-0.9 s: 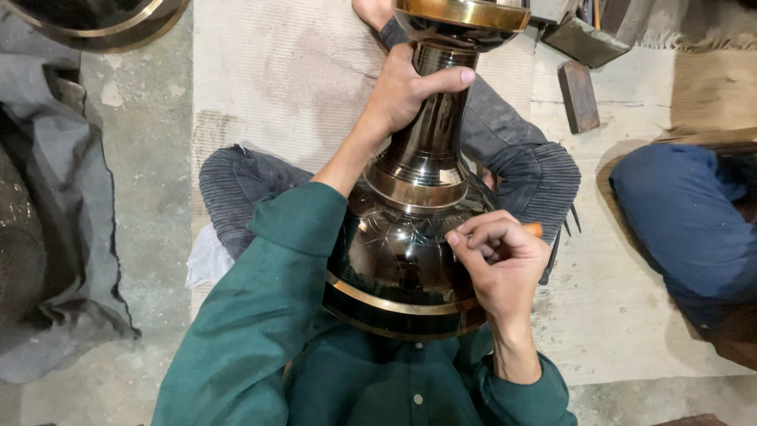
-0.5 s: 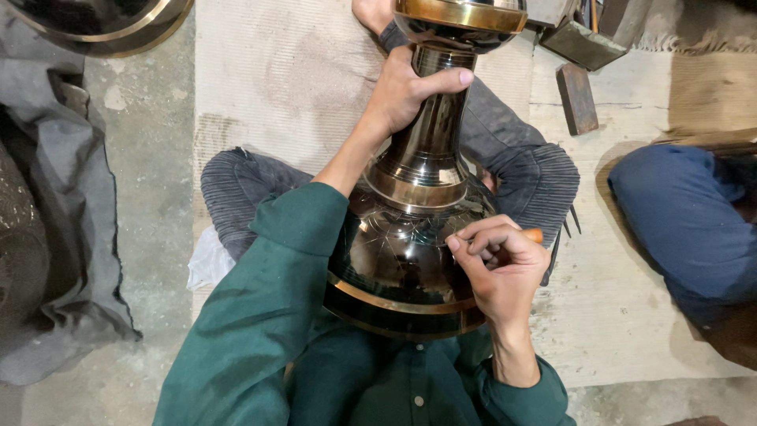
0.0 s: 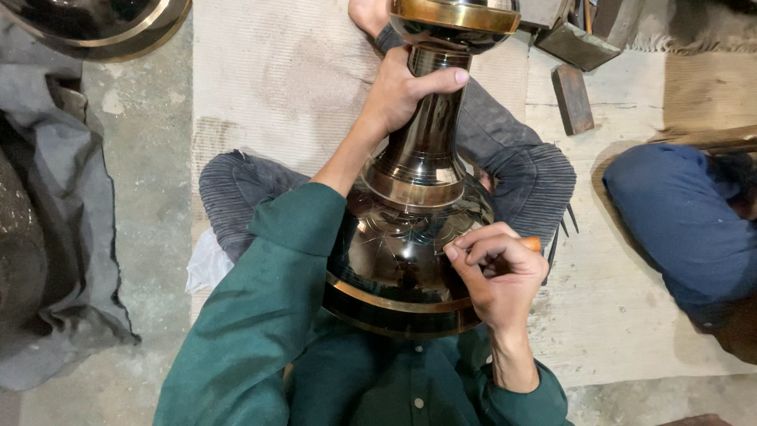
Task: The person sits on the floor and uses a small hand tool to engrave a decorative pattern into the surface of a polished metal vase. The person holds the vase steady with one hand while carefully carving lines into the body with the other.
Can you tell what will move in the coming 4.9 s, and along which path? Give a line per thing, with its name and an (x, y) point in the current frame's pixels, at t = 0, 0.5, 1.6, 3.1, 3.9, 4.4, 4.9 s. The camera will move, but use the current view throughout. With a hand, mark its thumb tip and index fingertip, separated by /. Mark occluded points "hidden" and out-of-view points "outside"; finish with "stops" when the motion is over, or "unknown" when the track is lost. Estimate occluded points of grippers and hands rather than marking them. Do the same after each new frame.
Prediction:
orange-handled engraving tool: (502, 246) (502, 256) (502, 267) (506, 256) (504, 261) (500, 262) (494, 267)
left hand: (459, 80)/(448, 63) (459, 76)/(447, 63) (455, 67)/(446, 48) (454, 68)/(447, 63) (454, 71)/(438, 75) (455, 72)/(439, 66) (456, 73)/(435, 63)
right hand: (451, 248)/(468, 261) (452, 257)/(469, 270) (451, 264)/(467, 283) (463, 241)/(474, 238) (461, 243)/(469, 244) (459, 245)/(464, 247) (451, 253)/(456, 255)

